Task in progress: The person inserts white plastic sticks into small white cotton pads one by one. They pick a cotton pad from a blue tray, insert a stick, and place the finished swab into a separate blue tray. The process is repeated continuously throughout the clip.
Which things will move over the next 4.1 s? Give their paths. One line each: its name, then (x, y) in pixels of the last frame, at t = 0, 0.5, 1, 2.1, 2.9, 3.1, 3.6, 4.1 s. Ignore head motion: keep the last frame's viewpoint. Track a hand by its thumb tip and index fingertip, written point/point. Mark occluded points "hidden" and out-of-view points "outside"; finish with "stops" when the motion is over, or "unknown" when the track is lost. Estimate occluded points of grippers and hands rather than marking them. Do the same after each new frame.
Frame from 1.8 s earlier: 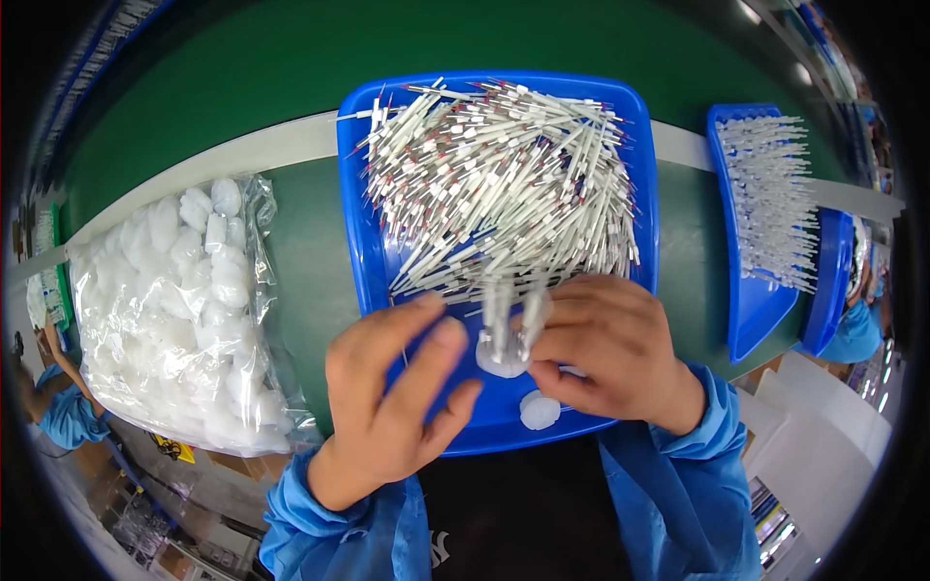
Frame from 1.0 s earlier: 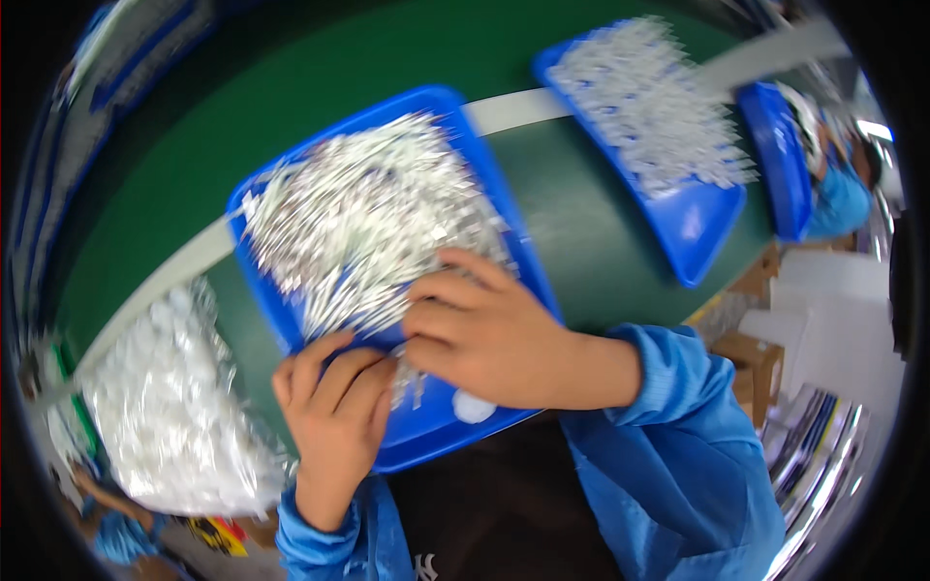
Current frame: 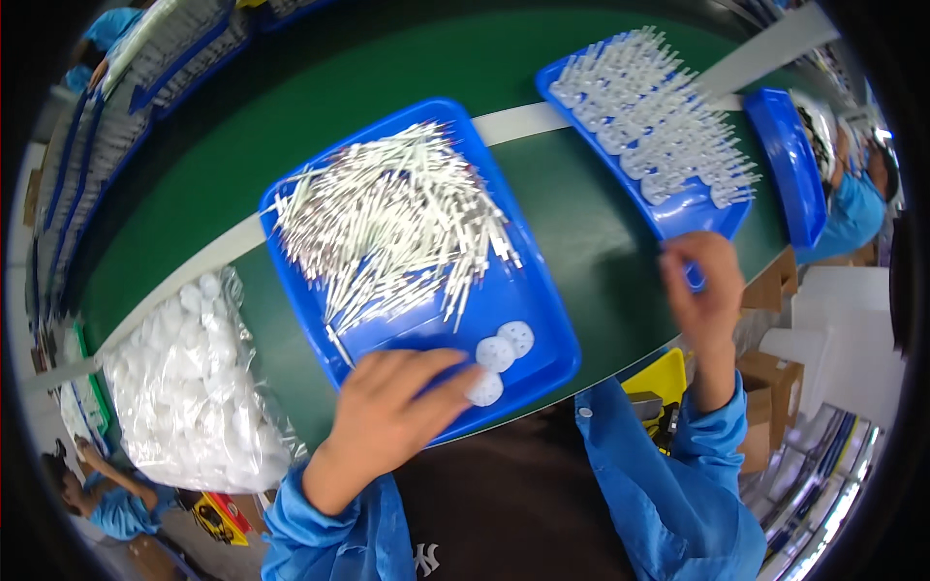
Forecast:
white round disc with holes: (484, 386) (449, 378) (323, 217) (329, 229) (348, 231) (351, 234) (360, 235) (356, 254)
thin white stick: hidden (432, 203) (373, 199) (353, 214) hidden hidden hidden (389, 305)
left hand: (449, 397)/(462, 374) (442, 395)/(442, 376) (342, 235)/(322, 195) (343, 257)/(324, 205) (371, 263)/(339, 211) (372, 264)/(341, 215) (376, 263)/(352, 213) (367, 261)/(371, 235)
right hand: (666, 263)/(671, 252) (443, 217)/(457, 209) (380, 216)/(368, 195) (369, 227)/(363, 205) (377, 243)/(359, 204) (376, 247)/(360, 208) (385, 236)/(369, 207) (497, 314)/(492, 310)

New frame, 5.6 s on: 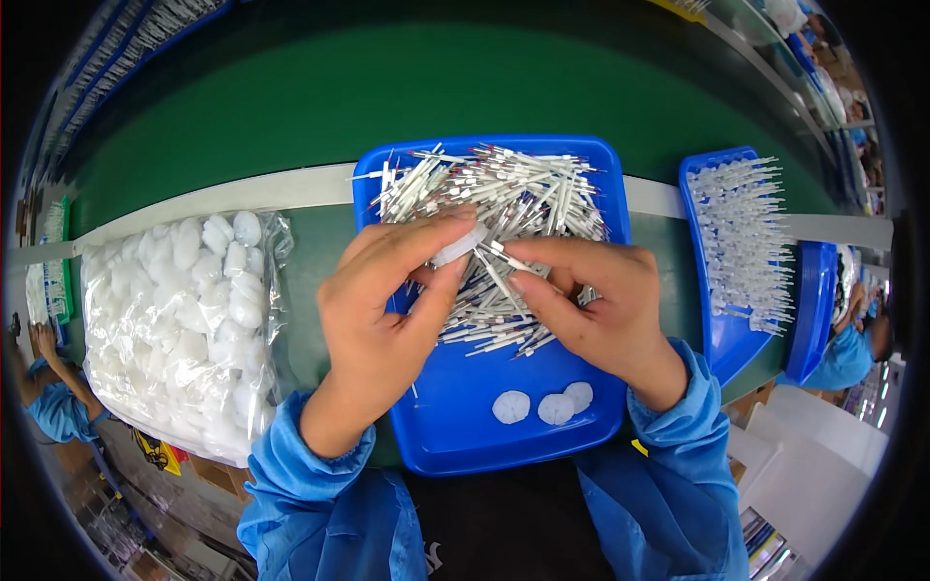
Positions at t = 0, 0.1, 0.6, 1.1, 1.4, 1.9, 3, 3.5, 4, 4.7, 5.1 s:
white round disc with holes: (459, 244) (467, 249) (473, 260) (491, 267) (503, 278) (510, 285) (477, 262) (440, 235) (446, 238) (464, 267) (479, 276)
thin white stick: (500, 285) (504, 292) hidden hidden hidden hidden (486, 329) (472, 292) (473, 282) (497, 313) hidden
thin white stick: (517, 263) (507, 259) (500, 250) hidden hidden hidden (502, 324) (497, 279) (489, 269) hidden hidden
thin white stick: hidden hidden hidden hidden hidden hidden (560, 339) (516, 261) (499, 259) (488, 251) hidden
left hand: (455, 265)/(468, 219) (455, 267)/(472, 224) (461, 285)/(470, 232) (482, 302)/(482, 235) (487, 306)/(504, 250) (493, 308)/(509, 263) (471, 279)/(483, 224) (438, 259)/(440, 205) (444, 263)/(451, 212) (457, 294)/(460, 240) (483, 306)/(475, 241)
right hand: (513, 283)/(512, 259) (510, 281)/(513, 267) (508, 266)/(523, 255) (522, 280)/(523, 235) (524, 289)/(522, 240) (523, 298)/(521, 244) (567, 339)/(559, 325) (523, 278)/(506, 255) (506, 280)/(497, 257) (492, 270)/(506, 255) (513, 280)/(512, 235)

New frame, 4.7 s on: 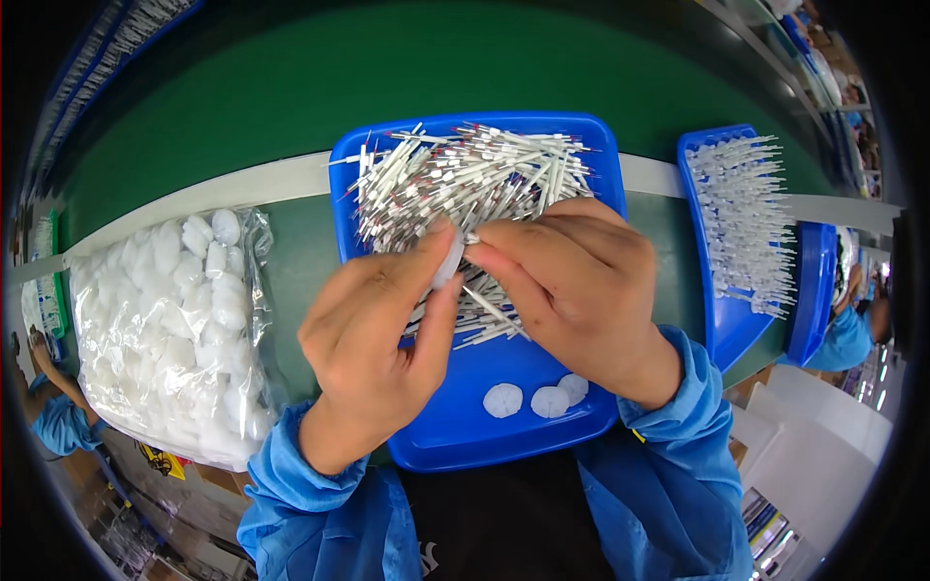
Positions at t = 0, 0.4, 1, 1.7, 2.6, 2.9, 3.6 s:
white round disc with holes: (449, 257) (465, 266) (484, 280) (496, 312) (503, 363) (504, 377) (420, 235)
thin white stick: (487, 305) hidden hidden hidden (513, 398) (509, 416) (454, 312)
thin white stick: hidden hidden hidden hidden (527, 391) (523, 402) (482, 297)
thin white stick: (474, 238) hidden hidden hidden hidden hidden (492, 270)
left hand: (443, 286)/(443, 228) (471, 298)/(458, 228) (468, 308)/(475, 253) (485, 330)/(494, 269) (473, 394)/(494, 354) (483, 399)/(499, 351) (406, 294)/(408, 193)
right hand: (479, 259)/(494, 242) (503, 268)/(499, 221) (497, 294)/(494, 240) (521, 308)/(515, 270) (537, 378)/(538, 363) (561, 371)/(557, 358) (551, 289)/(555, 282)

